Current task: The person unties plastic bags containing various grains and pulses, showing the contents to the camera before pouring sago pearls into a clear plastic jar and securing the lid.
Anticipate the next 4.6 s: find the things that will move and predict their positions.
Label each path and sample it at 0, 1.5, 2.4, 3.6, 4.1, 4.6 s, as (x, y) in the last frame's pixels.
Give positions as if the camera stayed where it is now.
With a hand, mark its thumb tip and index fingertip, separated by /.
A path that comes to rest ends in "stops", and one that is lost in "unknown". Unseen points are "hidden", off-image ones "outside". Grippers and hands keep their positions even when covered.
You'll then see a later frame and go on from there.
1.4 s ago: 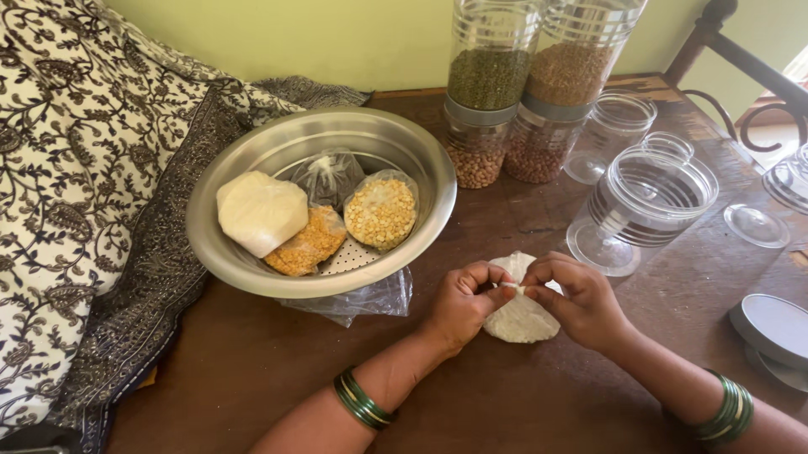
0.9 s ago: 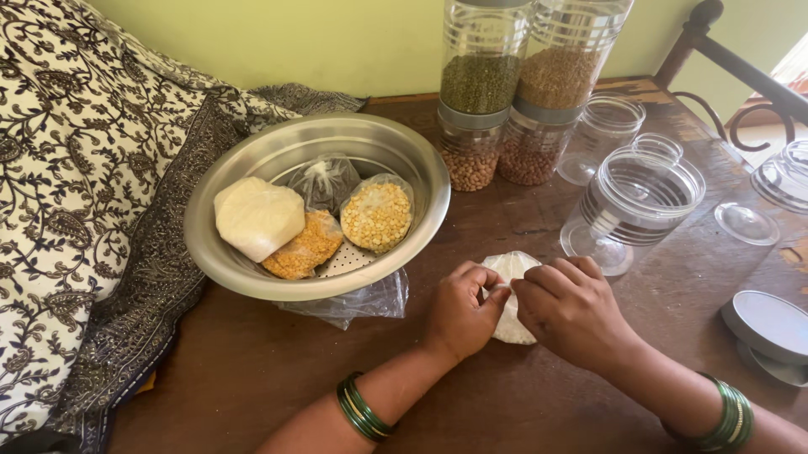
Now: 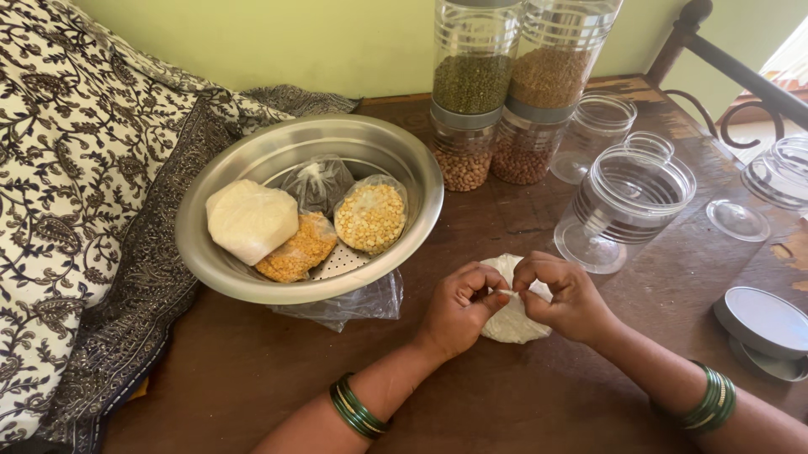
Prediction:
left hand: (507, 297)/(503, 293) (506, 288)/(495, 288) (509, 295)/(500, 291) (505, 288)/(498, 284) (500, 280)/(494, 280) (510, 291)/(503, 283)
right hand: (525, 296)/(522, 293) (515, 298)/(521, 299) (523, 296)/(522, 296) (528, 287)/(526, 282) (532, 273)/(524, 269) (523, 296)/(527, 292)

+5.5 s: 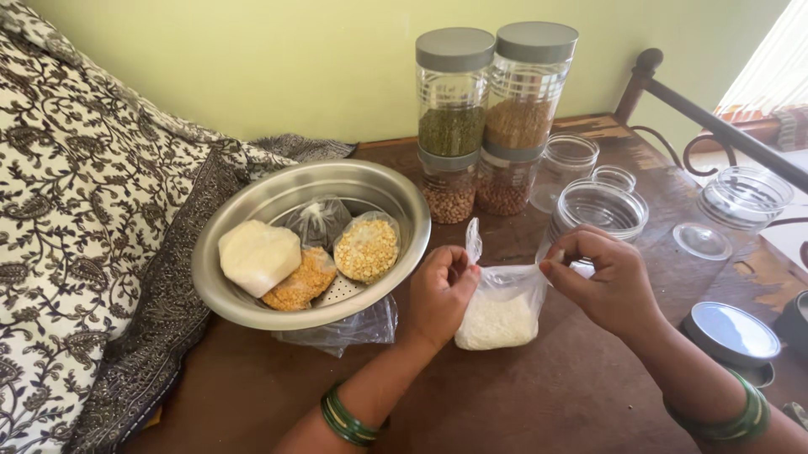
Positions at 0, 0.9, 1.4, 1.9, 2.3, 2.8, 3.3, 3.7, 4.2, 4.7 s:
clear plastic bag of white sago pearls: (501, 305) (497, 300) (492, 301) (495, 306) (495, 294) (487, 307) (516, 222) (518, 129) stops
left hand: (476, 268)/(469, 265) (431, 246)/(440, 245) (429, 246)/(446, 232) (426, 236)/(441, 231) (428, 231)/(436, 237) (442, 231)/(438, 228) (475, 275)/(447, 280) (476, 198)/(493, 181) (457, 155)/(452, 144) (464, 144)/(454, 131)
right hand: (550, 265)/(558, 268) (557, 256)/(553, 241) (539, 298)/(528, 258) (579, 260)/(575, 248) (562, 282)/(570, 274) (476, 287)/(480, 223) (520, 147)/(536, 145) (539, 40)/(544, 43) (601, 81)/(604, 75) (616, 86)/(618, 82)

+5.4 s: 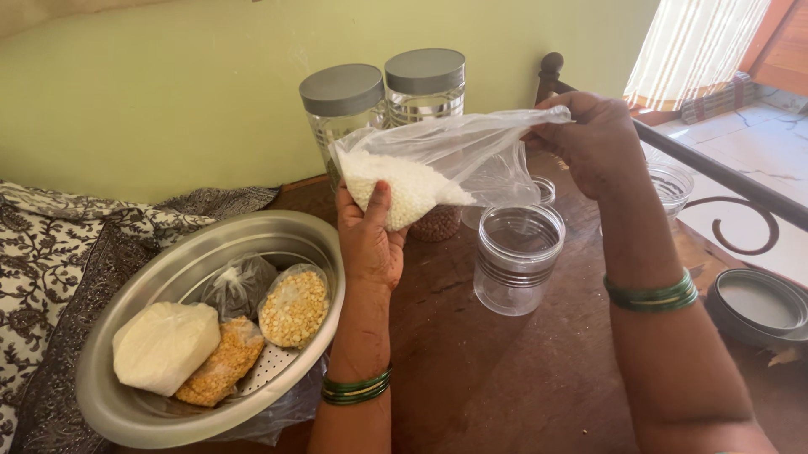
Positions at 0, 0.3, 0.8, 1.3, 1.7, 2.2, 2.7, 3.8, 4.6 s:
clear plastic bag of white sago pearls: (433, 166) (437, 167) (441, 169) (442, 173) (445, 174) (448, 174) stops
left hand: (381, 186)/(362, 165) (382, 178)/(366, 160) (380, 174)/(369, 157) (377, 175)/(368, 159) (380, 175)/(371, 158) (383, 176)/(374, 158) (380, 176)/(374, 157) (386, 179)/(380, 160) (369, 171)/(382, 159)
right hand: (538, 119)/(536, 113) (545, 135)/(543, 122) (545, 135)/(543, 130) (543, 145)/(542, 137) (545, 143)/(543, 136) (544, 147)/(543, 137) (547, 153)/(543, 138) (551, 143)/(549, 134) (550, 136)/(547, 142)

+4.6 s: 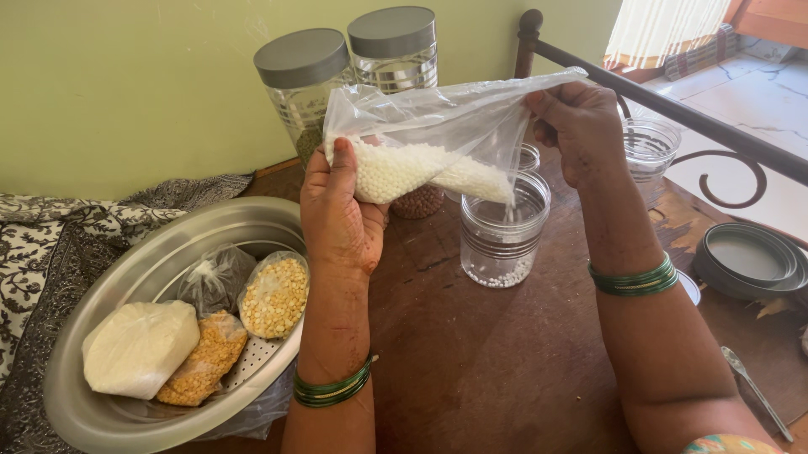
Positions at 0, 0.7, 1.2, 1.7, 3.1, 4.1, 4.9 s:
left hand: (335, 144)/(351, 130) (332, 144)/(347, 131) (326, 147)/(342, 140) (324, 151)/(337, 144) stops

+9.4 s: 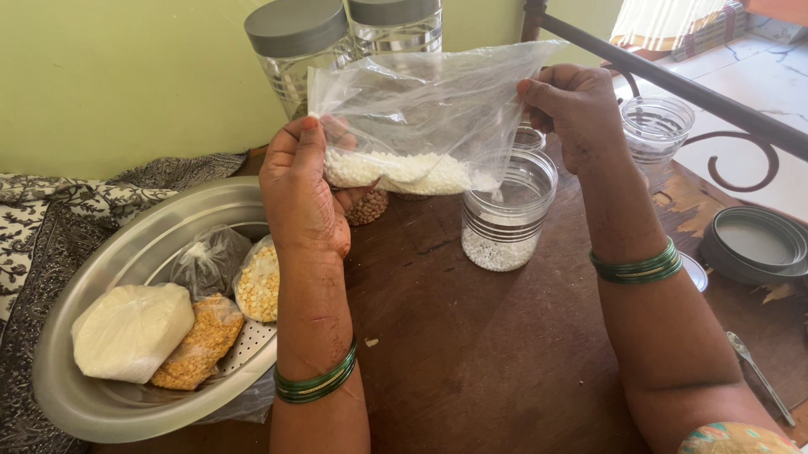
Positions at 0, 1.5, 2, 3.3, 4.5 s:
left hand: (307, 119)/(325, 121) (307, 118)/(322, 117) (308, 118)/(325, 119) (306, 116)/(322, 118) (329, 130)/(312, 109)

